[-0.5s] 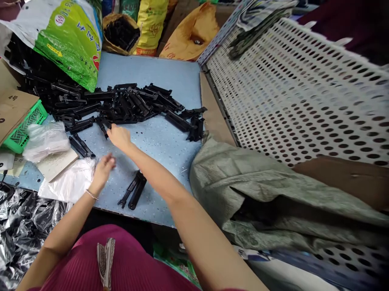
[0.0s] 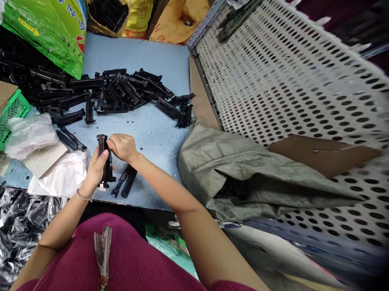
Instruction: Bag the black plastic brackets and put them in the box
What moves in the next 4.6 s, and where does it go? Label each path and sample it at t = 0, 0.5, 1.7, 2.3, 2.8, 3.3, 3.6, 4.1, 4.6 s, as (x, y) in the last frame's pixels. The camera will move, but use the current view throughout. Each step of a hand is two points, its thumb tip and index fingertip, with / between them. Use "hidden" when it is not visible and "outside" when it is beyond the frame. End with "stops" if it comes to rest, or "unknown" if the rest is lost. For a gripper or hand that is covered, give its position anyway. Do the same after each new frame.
black plastic bracket: (105, 160) (106, 169) (129, 188) stops
black plastic bracket: (89, 107) (89, 107) (95, 154) (116, 178) stops
black plastic bracket: (71, 139) (71, 139) (71, 139) (79, 135) (99, 164) (99, 170) (107, 184) stops
black plastic bracket: hidden hidden hidden hidden hidden hidden (119, 94) (101, 158) (91, 155)
left hand: (108, 149)/(107, 147) (107, 154)/(108, 158) (97, 151)/(99, 149) (92, 157)/(90, 152) (101, 154)/(101, 155) (99, 157)/(95, 151) (103, 165)/(101, 156) (100, 144)/(102, 142) (89, 140)/(91, 141)
right hand: (104, 137)/(109, 144) (97, 143)/(101, 146) (100, 164)/(108, 167) (77, 137)/(83, 137) (104, 136)/(105, 151) (99, 129)/(100, 130) (116, 95)/(116, 98) (109, 144)/(114, 150) (101, 171)/(107, 178)

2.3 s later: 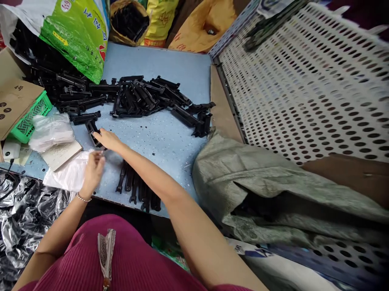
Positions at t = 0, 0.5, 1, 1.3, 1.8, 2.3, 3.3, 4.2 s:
black plastic bracket: (95, 134) (114, 161) (112, 168) (120, 181) stops
black plastic bracket: hidden hidden hidden (135, 98) (114, 157) (105, 153) (123, 163) (90, 183)
clear plastic bag: hidden hidden hidden hidden hidden hidden (88, 163) (78, 165)
left hand: (104, 156)/(103, 152) (115, 153)/(114, 155) (111, 157)/(107, 150) (114, 165)/(113, 156) (115, 143)/(116, 142) (105, 139)/(106, 140) (99, 169)/(95, 169) (68, 171)/(76, 162)
right hand: (92, 136)/(97, 137) (119, 137)/(118, 151) (114, 130)/(115, 131) (133, 99)/(132, 102) (123, 144)/(127, 151) (112, 170)/(118, 178) (122, 178)/(121, 170) (100, 187)/(89, 190)

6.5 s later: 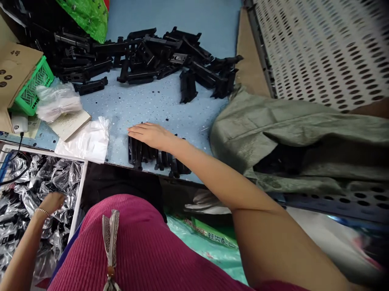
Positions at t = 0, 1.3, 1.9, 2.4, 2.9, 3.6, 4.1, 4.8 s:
black plastic bracket: (148, 152) (148, 152) (148, 142) (137, 143) (113, 132) (100, 158) (98, 148) (100, 152)
black plastic bracket: (135, 150) (104, 148) hidden hidden hidden hidden hidden hidden
right hand: (141, 135)/(127, 135) (107, 157)/(106, 162) (151, 141)/(157, 140) (143, 148)/(143, 144) (111, 139)/(109, 140) (102, 156)/(100, 159) (101, 159)/(105, 144) (98, 157)/(96, 162)

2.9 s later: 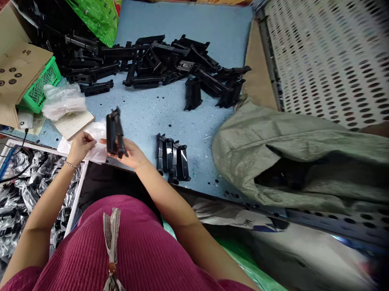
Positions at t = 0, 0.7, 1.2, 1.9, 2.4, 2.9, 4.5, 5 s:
black plastic bracket: (165, 154) (165, 154) (165, 154) (165, 154) (165, 153) (155, 151) (105, 153) hidden
black plastic bracket: (115, 133) (101, 158) (100, 148) (101, 152) hidden hidden hidden hidden
left hand: (92, 142)/(93, 142) (102, 174)/(106, 153) (103, 174)/(104, 159) (96, 167)/(99, 156) unknown
right hand: (113, 140)/(111, 141) (103, 157)/(101, 159) (102, 159)/(106, 144) (99, 157)/(96, 161) (169, 149)/(167, 147) (158, 157)/(159, 152) (104, 158)/(105, 158) (150, 153)/(146, 146)

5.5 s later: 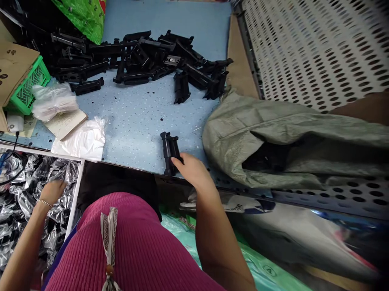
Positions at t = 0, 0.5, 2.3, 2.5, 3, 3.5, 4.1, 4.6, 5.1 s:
black plastic bracket: (171, 153) (128, 132) hidden hidden hidden hidden hidden hidden hidden
black plastic bracket: (181, 86) (181, 86) (181, 86) (185, 79) (143, 119) (145, 107) (171, 107) stops
black plastic bracket: (136, 78) (136, 78) (136, 78) (136, 78) (136, 78) (136, 78) (129, 80) (134, 108) (130, 126)
left hand: (75, 173)/(76, 174) (94, 139)/(92, 141) unknown
right hand: (171, 158)/(172, 159) (124, 141)/(118, 143) (154, 113)/(155, 106) (177, 90)/(193, 82) (145, 129)/(142, 128) (131, 145)/(134, 152) (131, 93)/(132, 90) (138, 89)/(137, 100) (121, 83)/(124, 89)

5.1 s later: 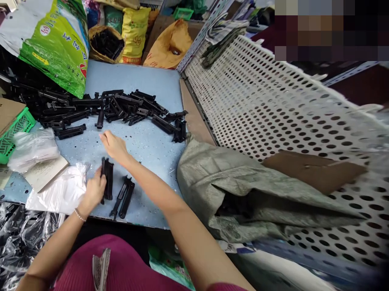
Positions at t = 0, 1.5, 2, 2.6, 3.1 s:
black plastic bracket: (107, 178) (119, 199) stops
black plastic bracket: (100, 116) (101, 187) (111, 194) stops
black plastic bracket: hidden (112, 111) (107, 153) (90, 171) (102, 188)
left hand: (105, 175)/(104, 167) (103, 175)/(98, 169) (94, 154)/(99, 148) (92, 160)/(91, 160) (99, 181)/(99, 171)
right hand: (99, 136)/(103, 138) (110, 125)/(111, 116) (122, 144)/(113, 153) (104, 168)/(106, 173) (110, 131)/(108, 124)

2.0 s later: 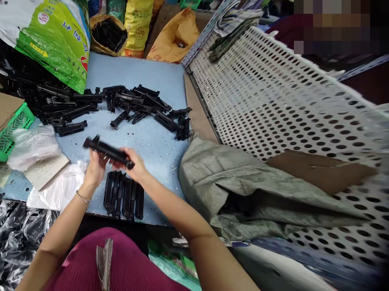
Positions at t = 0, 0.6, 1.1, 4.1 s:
black plastic bracket: (109, 151) (92, 170) (103, 186) hidden
black plastic bracket: (119, 119) (119, 119) (118, 118) (114, 176)
left hand: (95, 152)/(100, 146) (94, 158)/(93, 158) (100, 179)/(100, 169) (116, 171)/(120, 170)
right hand: (125, 142)/(115, 151) (106, 167)/(108, 171) (111, 128)/(110, 121) (127, 158)/(126, 164)

